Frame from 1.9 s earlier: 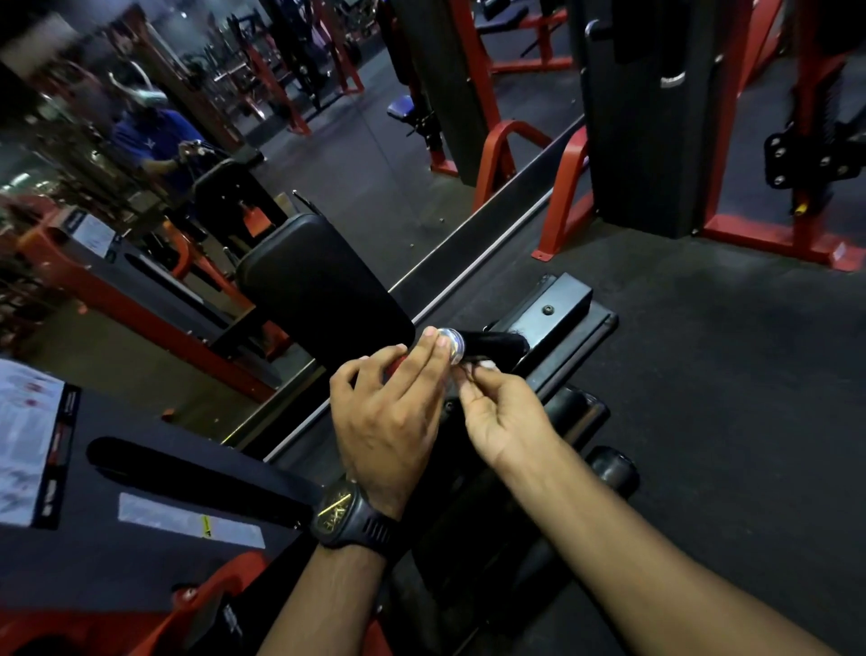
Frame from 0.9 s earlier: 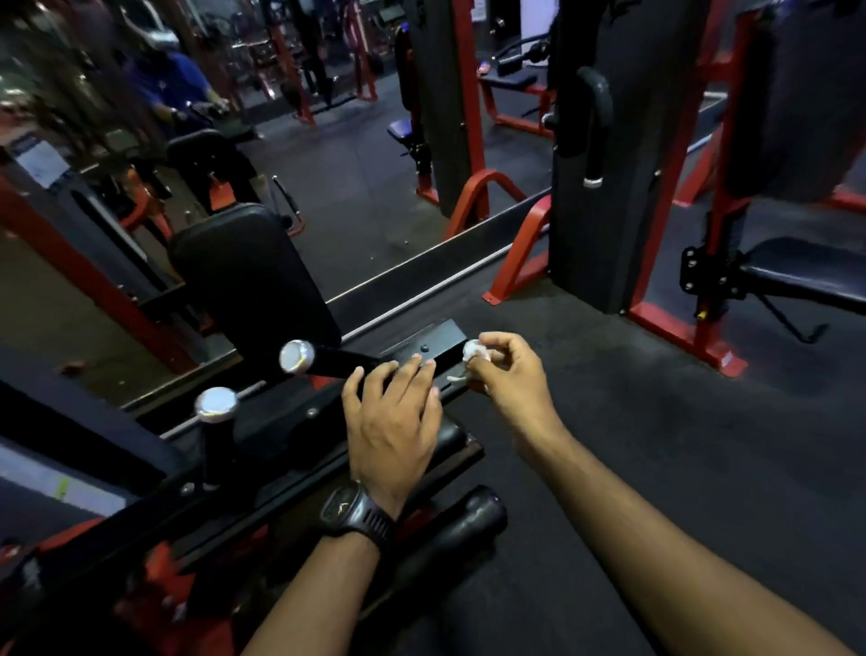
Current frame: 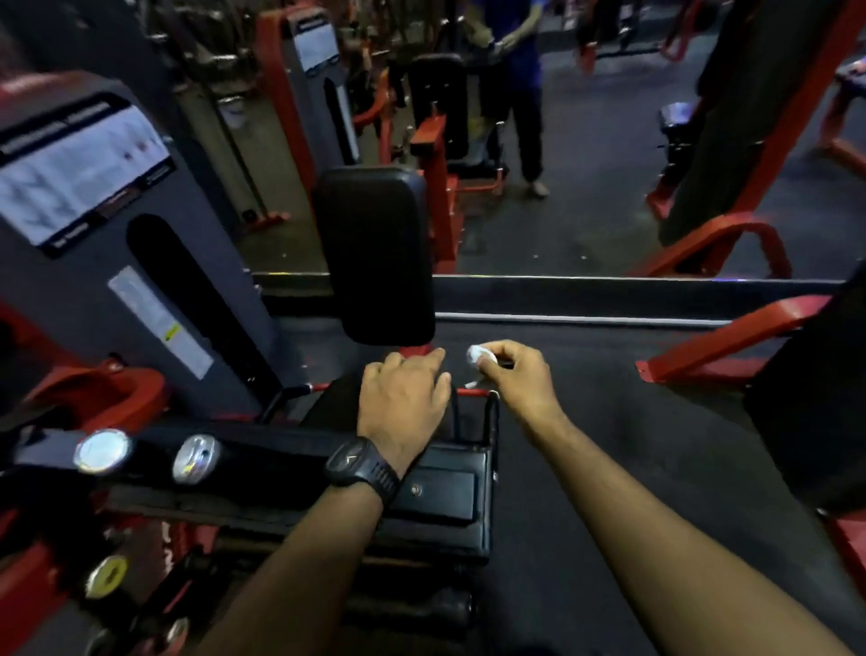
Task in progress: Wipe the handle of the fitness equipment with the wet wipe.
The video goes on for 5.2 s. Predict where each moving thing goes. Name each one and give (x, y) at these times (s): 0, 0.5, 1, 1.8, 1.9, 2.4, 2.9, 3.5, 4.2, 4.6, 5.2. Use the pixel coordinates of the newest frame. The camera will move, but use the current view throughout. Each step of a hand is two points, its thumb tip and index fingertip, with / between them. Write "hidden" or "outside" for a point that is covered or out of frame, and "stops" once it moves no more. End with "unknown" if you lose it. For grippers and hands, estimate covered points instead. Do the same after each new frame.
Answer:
crumpled white wet wipe: (480, 356) (516, 356) (495, 432) (484, 443) (479, 453) (491, 438) (499, 450) (479, 452) (480, 451) (480, 453) (488, 436)
left hand: (446, 371)/(438, 350) (504, 367)/(486, 359) (477, 455)/(461, 442) (457, 463)/(444, 452) stops
right hand: (475, 356)/(472, 359) (516, 357)/(512, 355) (503, 434)/(491, 428) (496, 453)/(483, 446) (496, 466)/(479, 454) (501, 452)/(491, 444) (498, 460)/(498, 457) (487, 469)/(478, 454) (482, 449)/(472, 453) (482, 442)/(473, 446) (501, 457)/(487, 439)

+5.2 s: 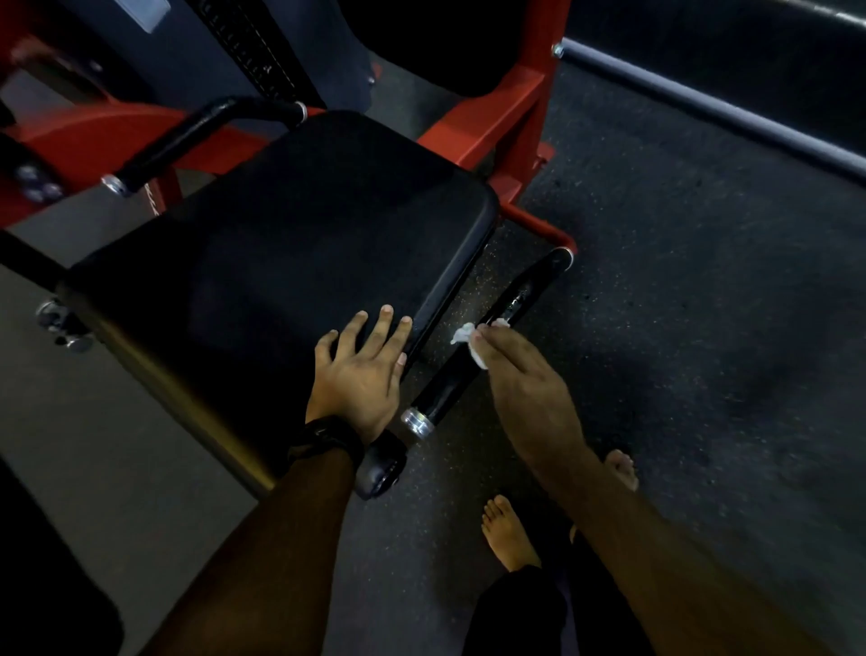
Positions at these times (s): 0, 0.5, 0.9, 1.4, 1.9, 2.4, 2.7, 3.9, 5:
crumpled white wet wipe: (475, 339) (477, 353) (495, 359) (480, 377) (470, 357) (462, 320) (460, 323) (468, 344) (501, 352)
left hand: (396, 354)/(395, 320) (401, 349)/(396, 319) (408, 339)/(404, 305) (407, 339)/(404, 305) (408, 338)/(403, 305) (409, 338)/(403, 304) (408, 338)/(403, 305) (406, 337)/(403, 304) (421, 318)/(421, 276)
right hand: (475, 387)/(469, 345) (477, 365)/(482, 352) (492, 365)/(489, 365) (491, 363)/(489, 356) (456, 380)/(454, 358) (472, 364)/(437, 317) (472, 339)/(436, 312) (483, 365)/(478, 341) (492, 355)/(490, 342)

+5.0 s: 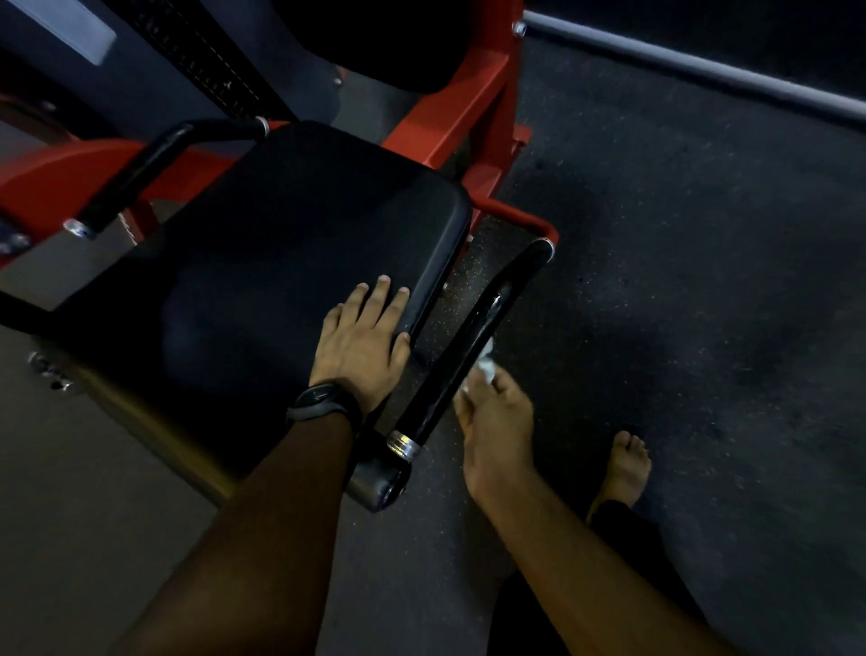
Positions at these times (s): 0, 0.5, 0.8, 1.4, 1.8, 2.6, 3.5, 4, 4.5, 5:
crumpled white wet wipe: (484, 361) (473, 356) (465, 324) (461, 326) (457, 342) (497, 310) (513, 309) (495, 340) (445, 324) (473, 313)
left hand: (400, 332)/(396, 288) (404, 330)/(398, 289) (404, 330)/(398, 287) (405, 326)/(399, 289) (405, 327)/(399, 291) (405, 327)/(399, 292) (417, 317)/(415, 280) stops
right hand: (475, 365)/(472, 352) (463, 367)/(468, 343) (472, 363)/(450, 337) (468, 331)/(447, 322) (464, 322)/(456, 323) (492, 339)/(508, 293) (503, 321)/(487, 313) (499, 329)/(480, 321) (470, 378)/(447, 330) (495, 323)/(459, 307)

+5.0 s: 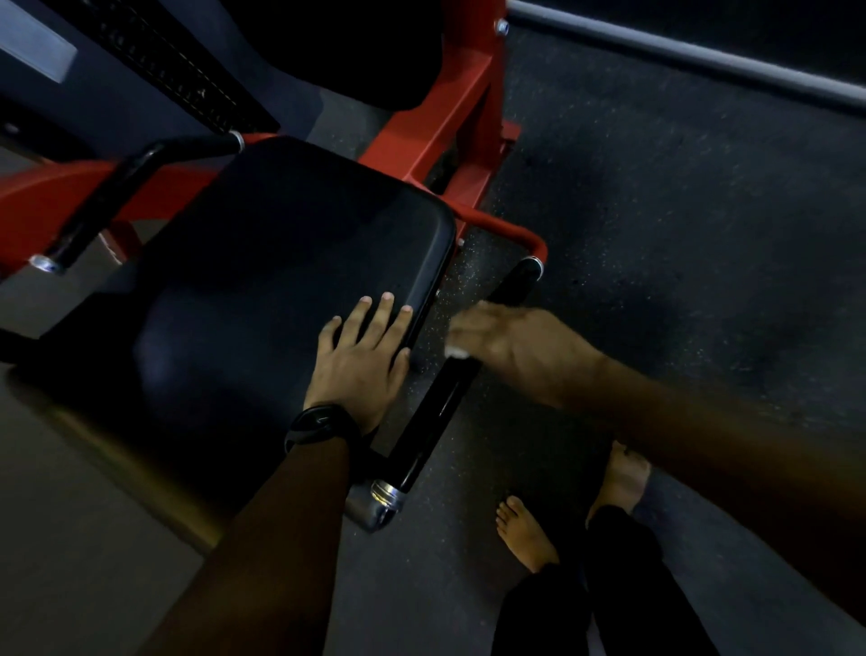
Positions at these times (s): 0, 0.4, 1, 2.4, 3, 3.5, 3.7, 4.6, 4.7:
crumpled white wet wipe: (456, 350) (442, 376) (462, 320) (481, 384) (450, 333) (483, 295) (469, 317) (502, 282) (506, 283)
left hand: (400, 349)/(397, 307) (400, 349)/(396, 311) (401, 349)/(397, 310) (411, 329)/(417, 278) stops
right hand: (479, 363)/(442, 343) (464, 361)/(446, 353) (485, 339)/(461, 310) (486, 366)/(476, 348) (458, 371)/(437, 353) (483, 300)/(459, 292) (483, 313)/(455, 314) (492, 305)/(500, 273) (499, 304)/(505, 275)

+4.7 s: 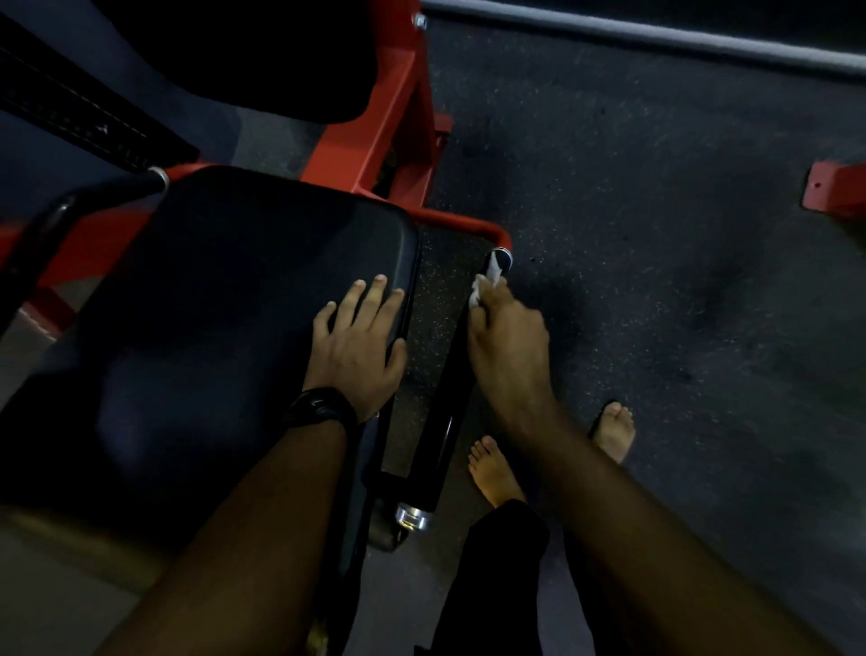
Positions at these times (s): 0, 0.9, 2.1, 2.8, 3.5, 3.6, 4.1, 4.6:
crumpled white wet wipe: (486, 280) (504, 307) (472, 294) (467, 263) (513, 272) (514, 266) (504, 315) (460, 302)
left hand: (397, 341)/(391, 292) (404, 327)/(399, 268) (404, 326)/(394, 268) (406, 325)/(396, 270) (404, 328)/(397, 271) (405, 329)/(397, 272) (405, 325)/(398, 265) (410, 315)/(396, 253)
right hand: (484, 303)/(482, 273) (501, 317)/(471, 316) (479, 293)/(455, 295) (497, 283)/(464, 254) (504, 267)/(490, 288) (509, 272)/(498, 286) (501, 321)/(483, 313) (481, 308)/(451, 291)

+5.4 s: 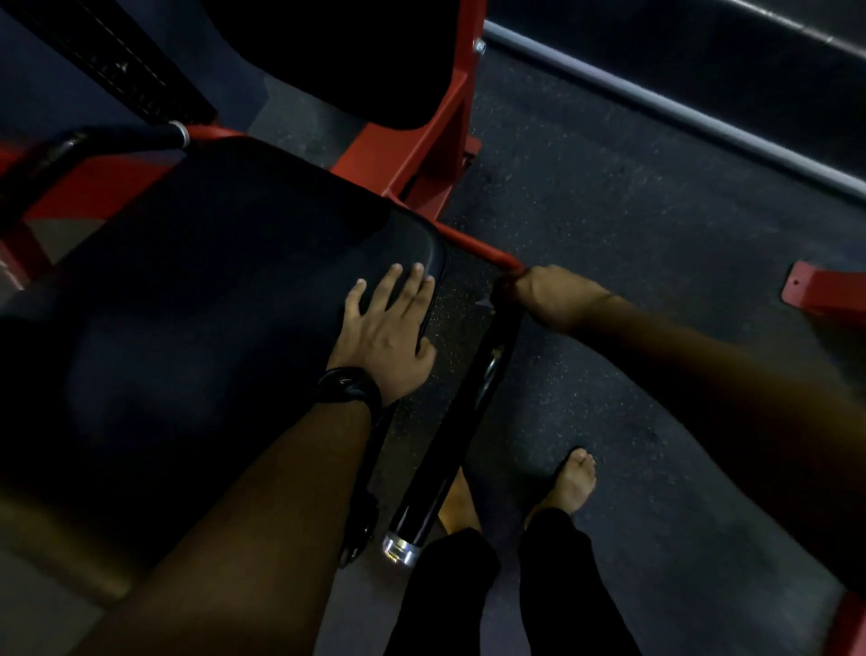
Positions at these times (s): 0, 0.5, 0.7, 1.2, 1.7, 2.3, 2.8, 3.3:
crumpled white wet wipe: (487, 303) (530, 320) (524, 356) (434, 229) (150, 179) (11, 226) outside outside
left hand: (427, 334)/(423, 270) (426, 338)/(423, 275) (418, 362)/(413, 295) (314, 298)/(290, 241) (85, 267)/(40, 250) outside (7, 281)/outside outside
right hand: (503, 303)/(495, 297) (513, 337)/(501, 338) (517, 365)/(503, 361) (424, 206)/(441, 253) (138, 181)/(180, 200) outside outside outside

